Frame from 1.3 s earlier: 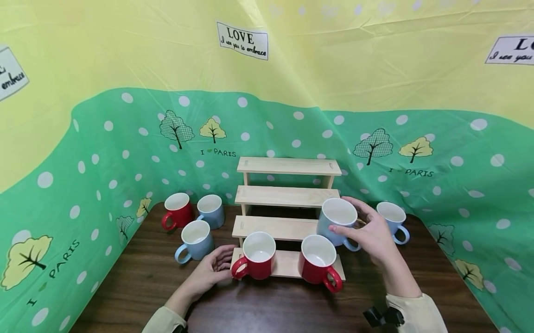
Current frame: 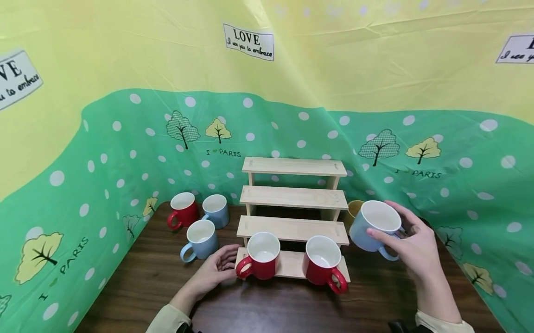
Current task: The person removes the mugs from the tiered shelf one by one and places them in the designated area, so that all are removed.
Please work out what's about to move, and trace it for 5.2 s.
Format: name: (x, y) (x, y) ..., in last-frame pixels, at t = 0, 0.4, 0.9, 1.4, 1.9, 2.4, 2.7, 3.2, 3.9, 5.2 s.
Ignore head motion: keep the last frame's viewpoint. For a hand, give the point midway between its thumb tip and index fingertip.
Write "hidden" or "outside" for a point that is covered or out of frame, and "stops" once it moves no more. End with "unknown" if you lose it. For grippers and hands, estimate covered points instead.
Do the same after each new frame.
light blue mug: (375, 226) (381, 234) (376, 242) (369, 248) (367, 249) (368, 251) (368, 251) (368, 251) (371, 247) (371, 247)
right hand: (389, 216) (392, 224) (387, 234) (378, 239) (376, 243) (379, 245) (378, 246) (378, 246) (380, 236) (346, 238)

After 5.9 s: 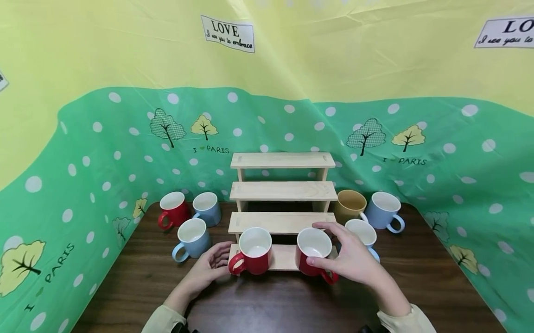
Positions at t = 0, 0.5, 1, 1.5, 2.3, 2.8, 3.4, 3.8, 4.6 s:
red mug: (314, 252) (314, 250) (314, 250) (315, 250) (319, 248) (342, 241) (374, 232) (390, 228) (407, 229)
right hand: (318, 243) (318, 244) (318, 244) (317, 244) (323, 241) (348, 233) (385, 220) (402, 215) (417, 216)

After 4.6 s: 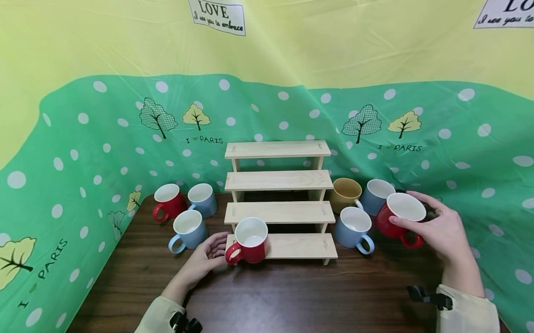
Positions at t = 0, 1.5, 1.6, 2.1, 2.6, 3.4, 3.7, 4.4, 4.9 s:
red mug: (400, 216) (391, 227) stops
right hand: (411, 204) (401, 217) (401, 217) (401, 218) (403, 219) (404, 221) (403, 216) (352, 247) (335, 247)

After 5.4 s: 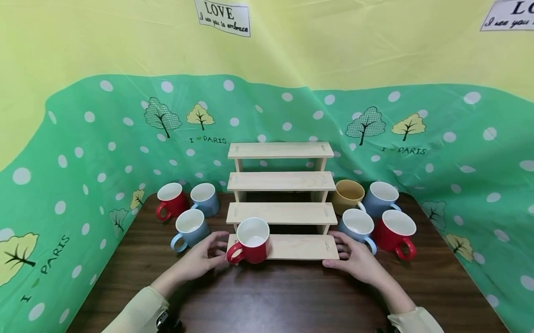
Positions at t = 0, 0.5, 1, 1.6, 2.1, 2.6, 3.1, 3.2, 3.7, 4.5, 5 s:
red mug: (253, 240) (253, 240) (253, 240) (253, 240) (252, 241) (252, 240) (253, 240) (253, 240) (252, 240) (240, 229) (211, 216)
left hand: (236, 246) (235, 246) (230, 230) (252, 229) (259, 233) (263, 234) (266, 235) (266, 235) (265, 235) (252, 222) (223, 208)

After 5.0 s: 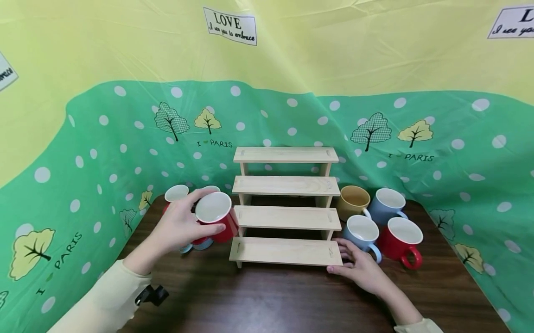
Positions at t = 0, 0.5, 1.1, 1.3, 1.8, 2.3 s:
red mug: (216, 217) (183, 204) (150, 204) (147, 209) (150, 224) (155, 231)
left hand: (227, 210) (191, 194) (155, 194) (152, 200) (155, 216) (160, 224)

